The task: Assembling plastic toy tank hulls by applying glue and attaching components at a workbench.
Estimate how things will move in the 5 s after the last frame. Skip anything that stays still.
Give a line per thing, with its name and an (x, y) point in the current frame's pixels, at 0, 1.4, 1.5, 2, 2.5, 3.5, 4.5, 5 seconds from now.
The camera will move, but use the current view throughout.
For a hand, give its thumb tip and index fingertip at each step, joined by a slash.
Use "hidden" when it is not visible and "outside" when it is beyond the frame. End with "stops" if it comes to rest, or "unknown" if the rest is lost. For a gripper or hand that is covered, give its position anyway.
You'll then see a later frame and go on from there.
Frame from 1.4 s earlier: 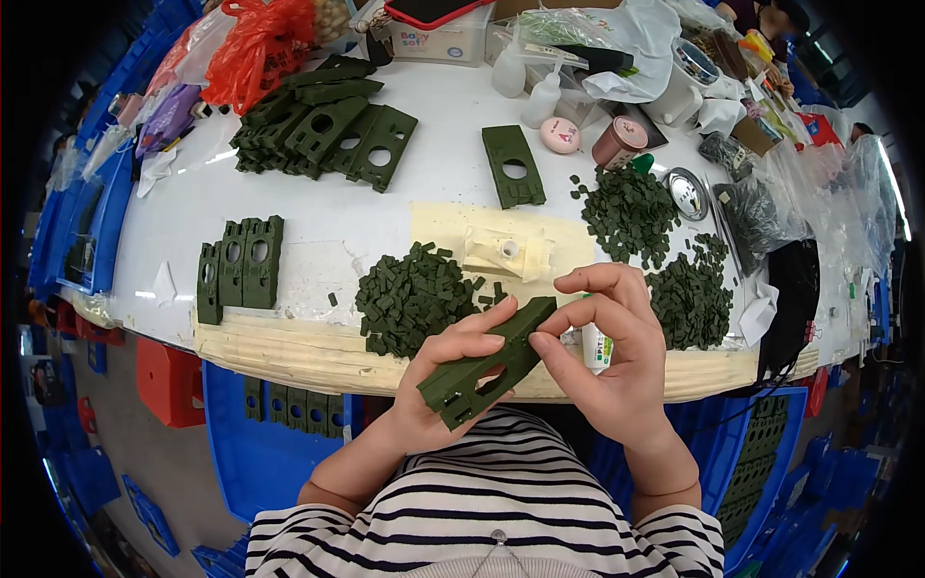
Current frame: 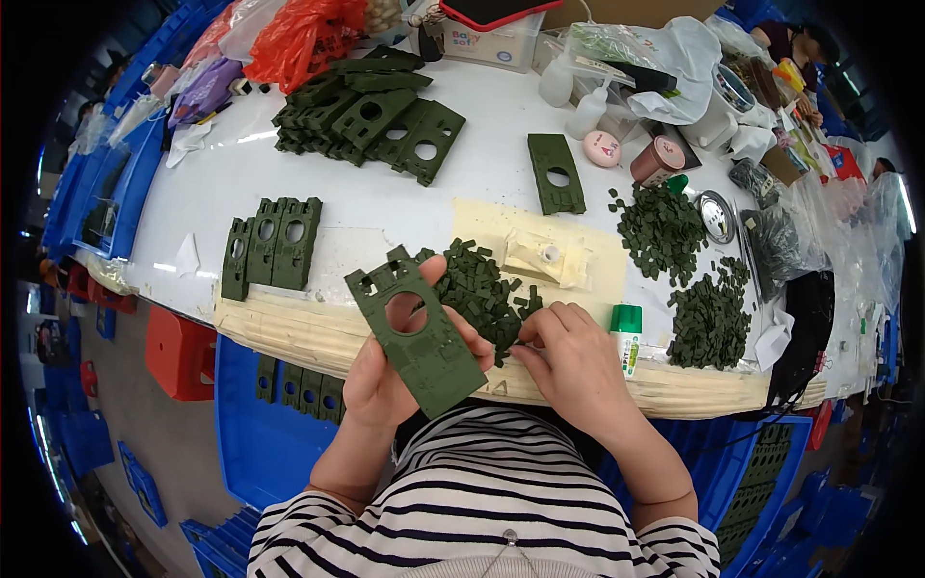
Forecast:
green plastic tank hull: (416, 332) (546, 376) (553, 374) (570, 373) (566, 368) (564, 385) (555, 435) (543, 427)
left hand: (359, 337)/(430, 261) (521, 376)/(560, 344) (530, 379)/(566, 345) (550, 390)/(576, 347) (554, 391)/(575, 340) (544, 393)/(583, 366) unknown
right hand: (522, 353)/(535, 342) (620, 340)/(617, 329) (617, 345)/(615, 335) (585, 360)/(589, 354) (577, 355)/(586, 349) (614, 362)/(632, 323) (575, 471)/(560, 379) (564, 463)/(549, 374)

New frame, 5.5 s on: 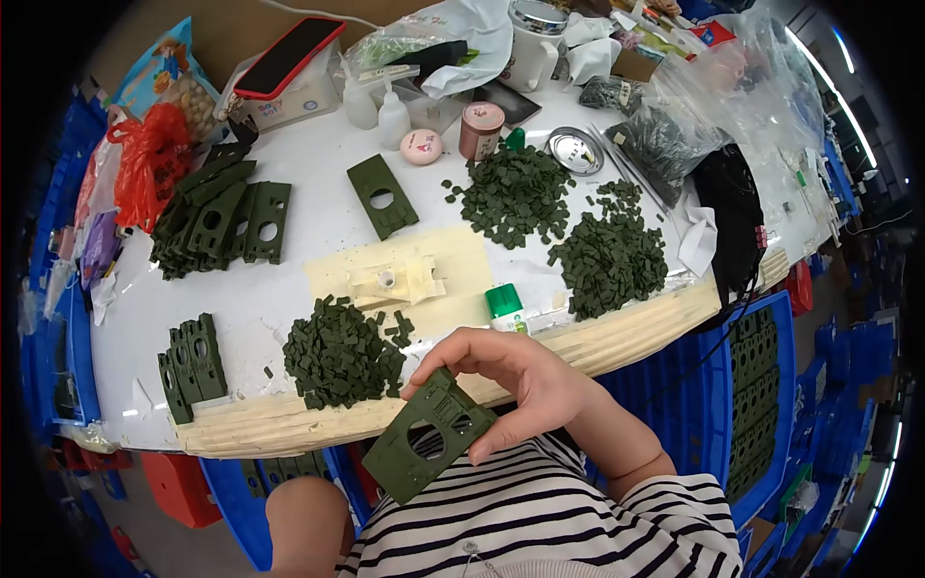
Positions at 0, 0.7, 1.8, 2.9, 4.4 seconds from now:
green plastic tank hull: (428, 436) (366, 436) (377, 387) (376, 359) (355, 344)
small green plastic cover piece: hidden hidden hidden (462, 305) (417, 367)
right hand: (474, 462)/(420, 373) (418, 464)/(391, 369) (571, 268)/(577, 262) (477, 301)/(463, 277) (438, 366)/(436, 356)

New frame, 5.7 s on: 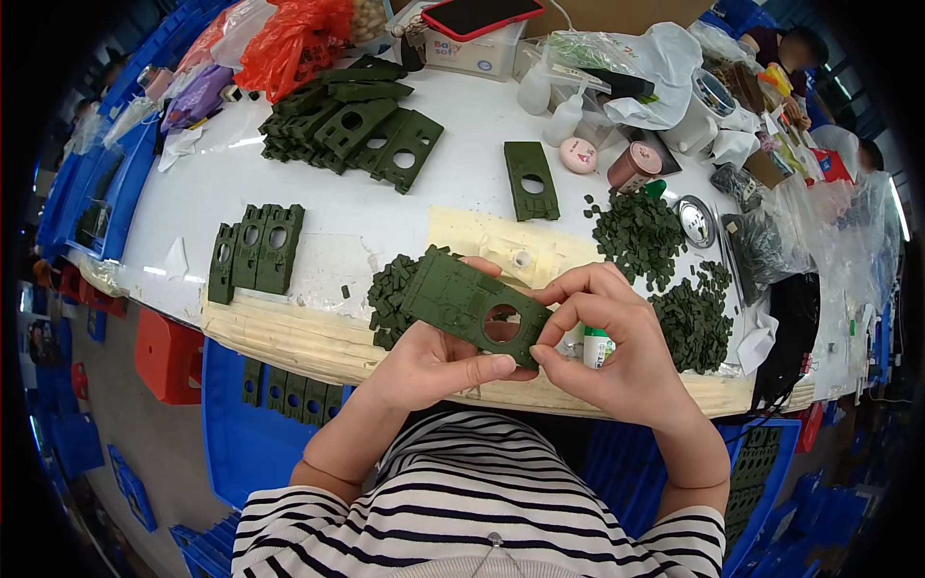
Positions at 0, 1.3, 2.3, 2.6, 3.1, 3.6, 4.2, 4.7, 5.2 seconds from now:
green plastic tank hull: (478, 308) (479, 307) (534, 358) (518, 341) (326, 227) (334, 232) (342, 239) stops
green plastic tank hull: (279, 249) (279, 249) (279, 249) (279, 249) (279, 249) (279, 249) (273, 240) (272, 260) (518, 382)
left hand: (509, 359)/(497, 261) (495, 357)/(503, 255) (474, 438)/(491, 316) (484, 390)/(464, 306) (337, 266)/(300, 240) (344, 270)/(304, 240) (283, 257)/(261, 240) (290, 281)/(266, 261) (490, 441)/(477, 294)
right hand: (547, 355)/(557, 346) (546, 400)/(581, 344) (574, 396)/(585, 288) (553, 372)/(577, 272) (392, 404)/(381, 334) (354, 395)/(363, 313) (505, 422)/(507, 365) (535, 405)/(544, 344) (543, 442)/(573, 345)

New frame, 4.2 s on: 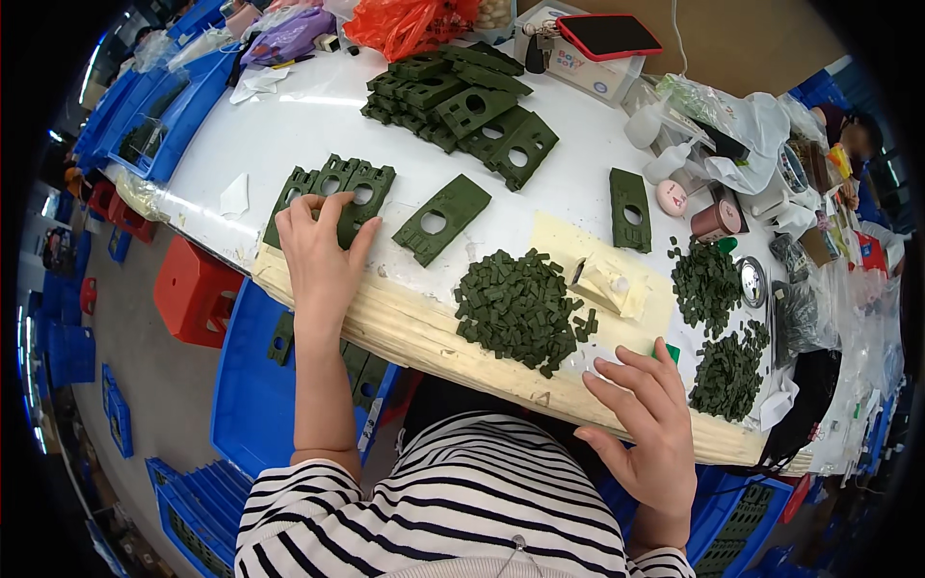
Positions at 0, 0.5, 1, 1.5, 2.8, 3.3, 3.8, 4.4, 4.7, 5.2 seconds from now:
green plastic tank hull: (364, 201) (374, 222) (618, 397) (595, 367) (600, 402) (596, 403) (597, 403) (594, 405) stops
small green rounded plastic piece: hidden hidden hidden (683, 317) (624, 382) hidden hidden hidden hidden hidden
left hand: (368, 221)/(347, 198) (383, 248)/(364, 221) (571, 448)/(593, 309) (590, 411)/(601, 324) (582, 360)/(616, 377) (581, 360)/(615, 385) (583, 366)/(616, 389) (579, 368)/(610, 403) (569, 359)/(609, 413) (569, 375)/(604, 410)
right hand: (575, 432)/(592, 380) (605, 421)/(630, 366) (614, 456)/(657, 372) (692, 321)/(698, 317) (638, 393)/(644, 382) (624, 386)/(629, 378) (621, 385)/(631, 378) (633, 386)/(647, 378) (647, 398)/(662, 382) (620, 419)/(632, 388)

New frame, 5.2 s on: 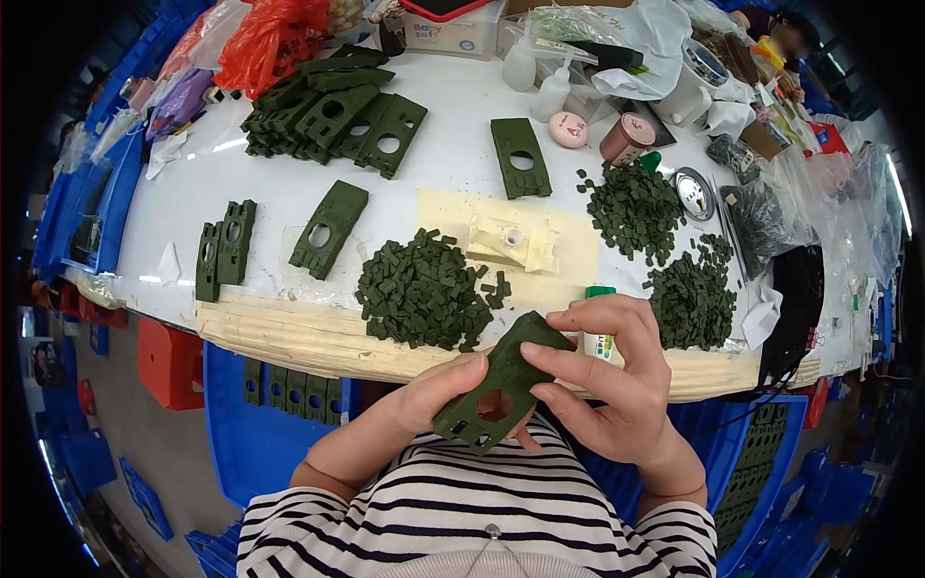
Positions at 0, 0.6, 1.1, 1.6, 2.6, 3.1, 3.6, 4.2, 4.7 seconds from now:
green plastic tank hull: (503, 383) (496, 388) (501, 365) (358, 327) (430, 352) (517, 366) (530, 370) (517, 358) (516, 355)
small green plastic hatch piece: hidden hidden hidden hidden (554, 319) (544, 338) (531, 360) hidden hidden
left hand: (476, 350)/(541, 375) (476, 349)/(543, 370) (483, 408)/(493, 297) (325, 375)/(344, 266) (404, 390)/(444, 286) (496, 379)/(519, 304) (516, 394)/(534, 319) (515, 391)/(531, 316) (516, 388)/(528, 312)
right hand: (543, 385)/(537, 351) (528, 426)/(542, 311) (538, 417)/(555, 327) (484, 361)/(490, 352) (553, 324)/(559, 315) (597, 339)/(601, 325) (552, 362)/(553, 348) (523, 362)/(528, 355) (520, 355)/(532, 348)

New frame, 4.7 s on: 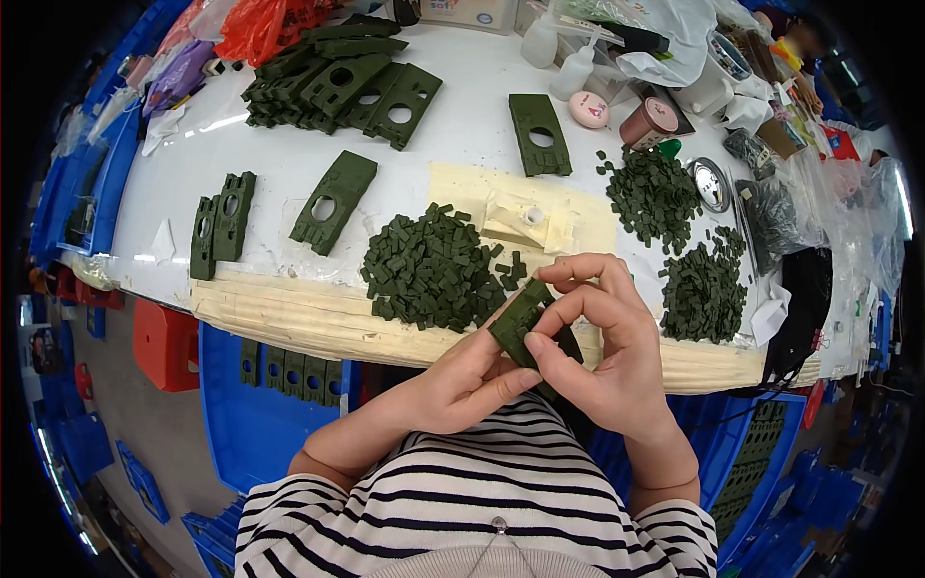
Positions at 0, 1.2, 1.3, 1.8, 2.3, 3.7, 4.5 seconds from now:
green plastic tank hull: (533, 341) (510, 353) (509, 341) (485, 334) (497, 326) (497, 305) (495, 309)
left hand: (530, 375)/(545, 295) (494, 332)/(541, 308) (522, 399)/(533, 283) (494, 380)/(504, 276) (508, 370)/(520, 277) (518, 339)/(522, 248) (518, 343)/(525, 252)
right hand: (538, 342)/(551, 335) (555, 390)/(579, 304) (540, 389)/(574, 306) (679, 286)/(677, 278) (664, 276)/(674, 280) (566, 360)/(573, 350) (562, 358)/(575, 343)

